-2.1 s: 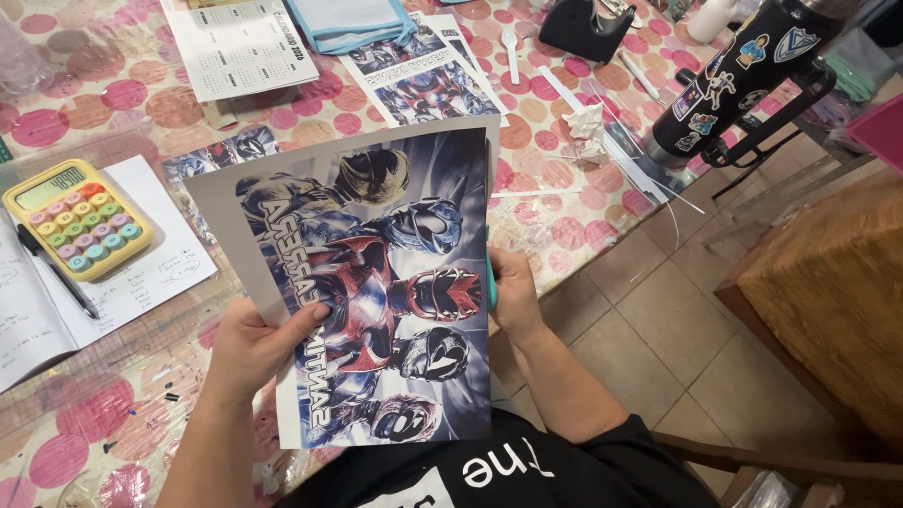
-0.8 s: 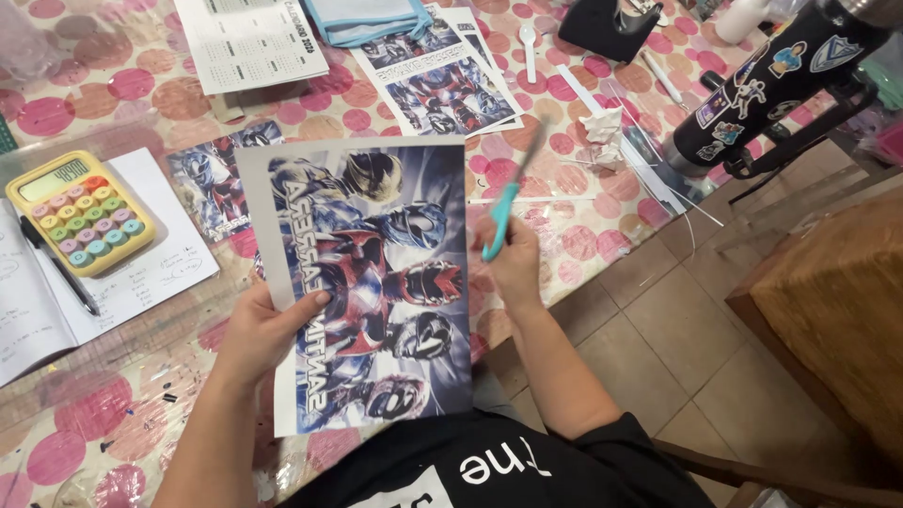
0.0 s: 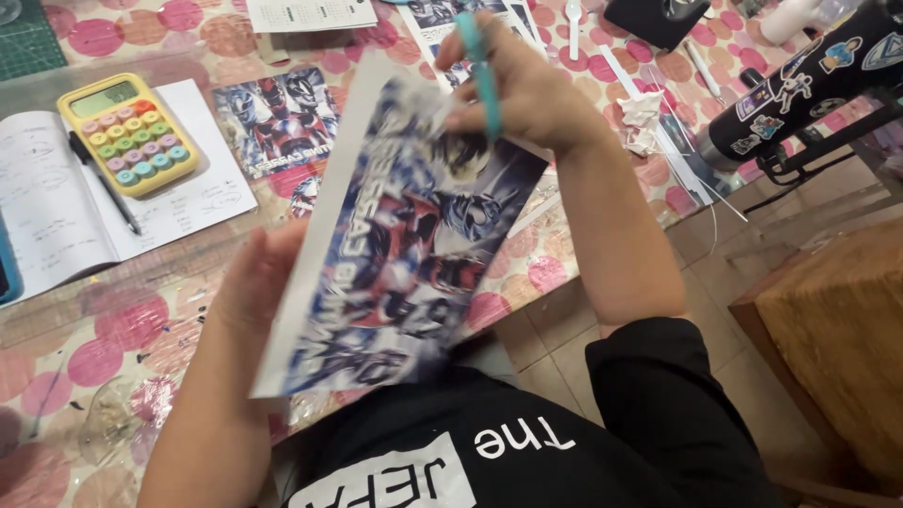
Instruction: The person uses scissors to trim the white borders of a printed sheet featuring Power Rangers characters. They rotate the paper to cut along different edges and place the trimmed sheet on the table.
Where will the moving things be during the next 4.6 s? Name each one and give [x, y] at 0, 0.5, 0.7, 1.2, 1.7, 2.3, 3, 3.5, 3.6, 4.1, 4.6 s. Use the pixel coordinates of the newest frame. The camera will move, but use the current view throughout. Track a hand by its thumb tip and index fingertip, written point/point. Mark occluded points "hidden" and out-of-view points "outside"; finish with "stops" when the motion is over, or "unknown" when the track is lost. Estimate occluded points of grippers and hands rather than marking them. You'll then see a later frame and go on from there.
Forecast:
large Power Rangers print with name lettering: [395, 240] [452, 181] [433, 218] [347, 159] [333, 162] [325, 154] [269, 139] [266, 135] stops
teal-handled scissors: [480, 63] [596, 78] [605, 121] [580, 119] [575, 123] [538, 209] [476, 247] [486, 245] stops
left hand: [265, 235]/[358, 230] [381, 284]/[337, 177] [368, 257]/[339, 191] [328, 220]/[353, 254] [386, 246]/[385, 293] [370, 227]/[374, 279] [341, 214]/[350, 261] [350, 223]/[351, 266] [353, 225]/[353, 267] [359, 233]/[352, 273] [357, 234]/[343, 278]
right hand: [445, 121]/[448, 64] [550, 91]/[546, 88] [519, 135]/[569, 118] [504, 138]/[555, 121] [495, 141]/[533, 111] [513, 243]/[508, 214] [465, 289]/[458, 288] [472, 286]/[468, 291] [473, 287]/[467, 292] stops

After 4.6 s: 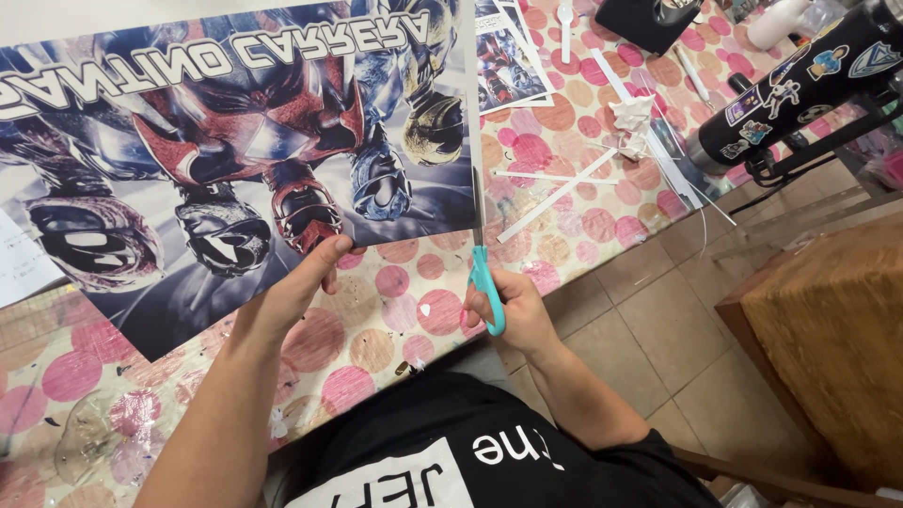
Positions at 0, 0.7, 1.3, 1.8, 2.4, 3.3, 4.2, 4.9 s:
large Power Rangers print with name lettering: [251, 135] [252, 136] [271, 151] [269, 152] [294, 162] [306, 170] [316, 178] [324, 185]
teal-handled scissors: [480, 250] [479, 249] [489, 250] [487, 251] [502, 250] [510, 246] [516, 241] [528, 228]
left hand: [348, 241]/[335, 286] [348, 242]/[339, 283] [360, 248]/[360, 278] [359, 249]/[355, 286] [367, 263]/[365, 295] [375, 275]/[367, 310] [385, 278]/[389, 295] [389, 290]/[393, 307]
right hand: [463, 294]/[464, 306] [460, 295]/[464, 304] [462, 285]/[467, 298] [463, 284]/[469, 299] [469, 278]/[472, 288] [476, 279]/[480, 280] [477, 277]/[484, 270] [477, 264]/[485, 241]

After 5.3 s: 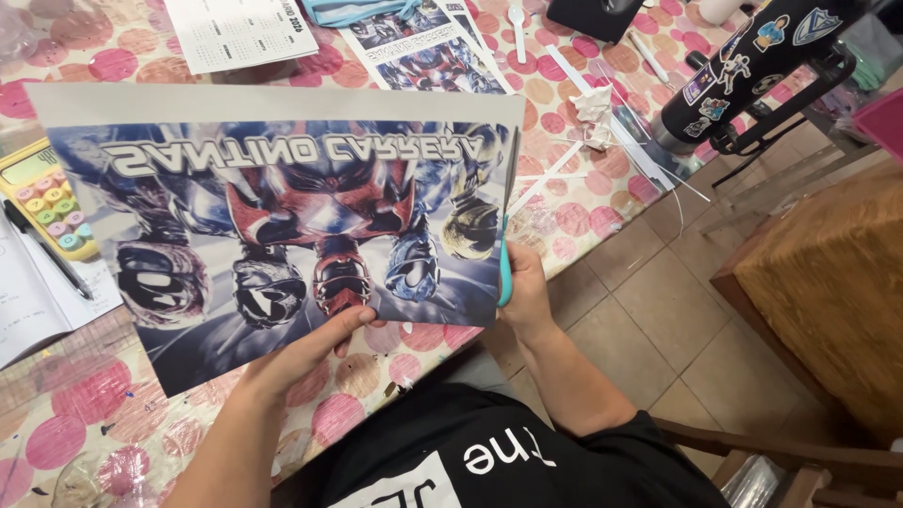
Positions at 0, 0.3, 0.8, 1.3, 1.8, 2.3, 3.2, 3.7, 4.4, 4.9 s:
large Power Rangers print with name lettering: [305, 223] [306, 225] [306, 226] [328, 225] [355, 208] [382, 198] [277, 154] [285, 159] stops
teal-handled scissors: [504, 231] [505, 228] [504, 224] [512, 214] [562, 153] [531, 143] [523, 209] [449, 305] stops
left hand: [373, 310]/[381, 330] [374, 314]/[384, 331] [376, 314]/[386, 329] [391, 311]/[396, 329] [395, 297]/[373, 325] [281, 321]/[332, 286] [355, 281]/[350, 333] [362, 285]/[356, 342] stops
right hand: [460, 265]/[467, 247] [460, 263]/[467, 245] [458, 261]/[467, 245] [472, 239]/[478, 228] [526, 184]/[528, 186] [443, 186]/[480, 137] [488, 255]/[481, 249] [435, 352]/[436, 350] stops

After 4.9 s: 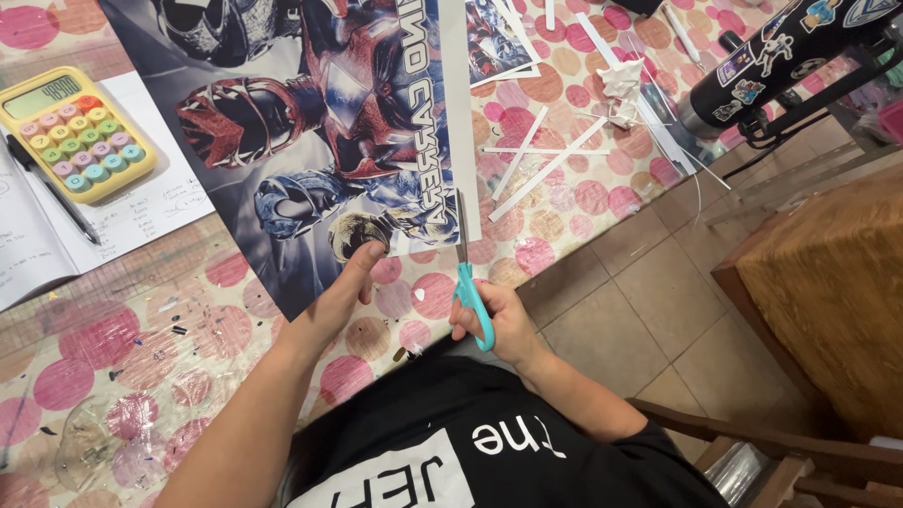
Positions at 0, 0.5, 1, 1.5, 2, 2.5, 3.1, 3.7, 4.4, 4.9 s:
large Power Rangers print with name lettering: [310, 106] [308, 109] [304, 109] [326, 115] [329, 117] [340, 126] [349, 130] [344, 131] [365, 141] [389, 146]
teal-handled scissors: [464, 268] [463, 267] [462, 266] [470, 260] [472, 258] [481, 248] [488, 239] [487, 236] [497, 225] [514, 215]
left hand: [385, 241]/[371, 302] [385, 245]/[374, 300] [385, 245]/[375, 302] [392, 250]/[378, 314] [391, 256]/[378, 313] [393, 262]/[386, 314] [406, 272]/[392, 320] [408, 270]/[389, 322] [417, 281]/[398, 323] [422, 288]/[397, 333]
right hand: [453, 311]/[450, 317] [446, 310]/[450, 319] [443, 307]/[449, 319] [445, 297]/[452, 308] [444, 292]/[452, 311] [452, 282]/[458, 296] [452, 276]/[464, 272] [449, 280]/[459, 272] [454, 261]/[461, 246] [465, 245]/[470, 228]

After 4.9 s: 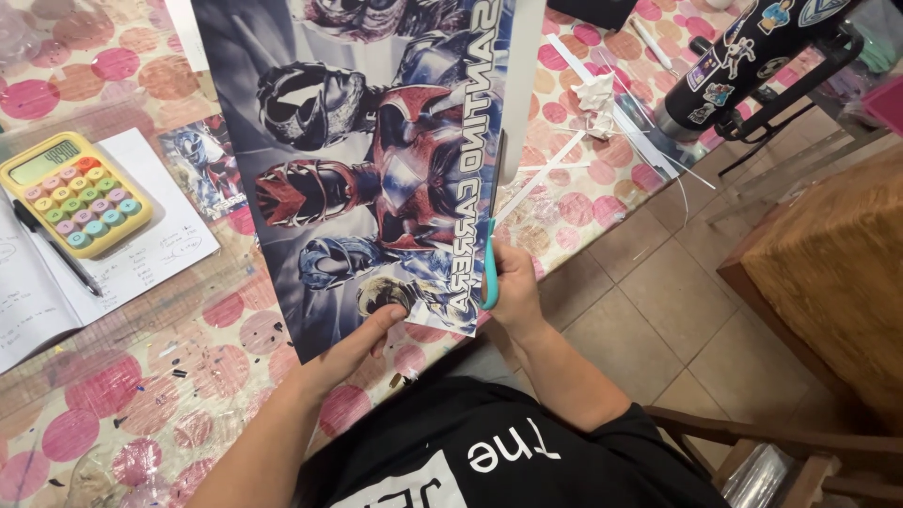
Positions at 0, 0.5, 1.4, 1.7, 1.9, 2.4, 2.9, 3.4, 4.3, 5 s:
large Power Rangers print with name lettering: [370, 176] [363, 175] [380, 176] [378, 176] [389, 184] [389, 182] [386, 182] [403, 189] [423, 195] [423, 194]
teal-handled scissors: [491, 233] [488, 234] [499, 229] [498, 229] [505, 224] [511, 219] [509, 217] [522, 210] [536, 209] [535, 215]
left hand: [412, 310]/[391, 357] [411, 308]/[388, 353] [410, 315]/[378, 365] [413, 314]/[384, 361] [412, 321]/[380, 368] [420, 326]/[389, 371] [413, 323]/[383, 366] [398, 323]/[398, 318] [412, 325]/[410, 325] [413, 322]/[403, 340]
right hand: [446, 265]/[450, 249] [440, 268]/[446, 249] [449, 261]/[457, 239] [449, 261]/[457, 239] [459, 254]/[465, 237] [458, 245]/[468, 230] [457, 241]/[468, 228] [481, 226]/[480, 217] [506, 203]/[499, 212] [503, 204]/[501, 208]

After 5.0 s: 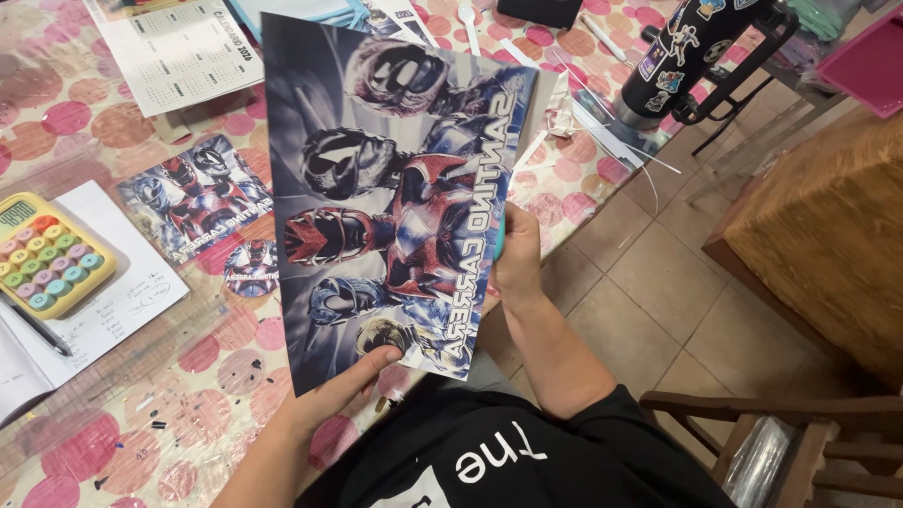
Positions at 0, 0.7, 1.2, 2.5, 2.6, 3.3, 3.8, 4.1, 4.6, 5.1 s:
large Power Rangers print with name lettering: [392, 214] [442, 141] [436, 118] [421, 152] [412, 149] [182, 27] [179, 50] stops
teal-handled scissors: [501, 226] [528, 143] [529, 138] hidden hidden [507, 138] stops
printed sheet with two pictures and text: [395, 25] [395, 25] [395, 25] [395, 25] [395, 25] [395, 25] [395, 25] [395, 25] [327, 47] [369, 36]
left hand: [395, 345]/[389, 363] [434, 264]/[406, 313] [444, 224]/[424, 259] [245, 313]/[251, 292] [234, 308]/[240, 289] [226, 307]/[225, 289] [227, 306]/[221, 288] [228, 312]/[220, 293] [232, 307]/[225, 292] [231, 303]/[226, 287]
right hand: [469, 217]/[468, 223] [499, 141]/[500, 142] [533, 155]/[540, 153] [474, 150]/[472, 142] [467, 146]/[464, 139] [232, 12]/[234, 14] outside [391, 48]/[408, 42] [418, 90]/[452, 24] [472, 32]/[476, 5]

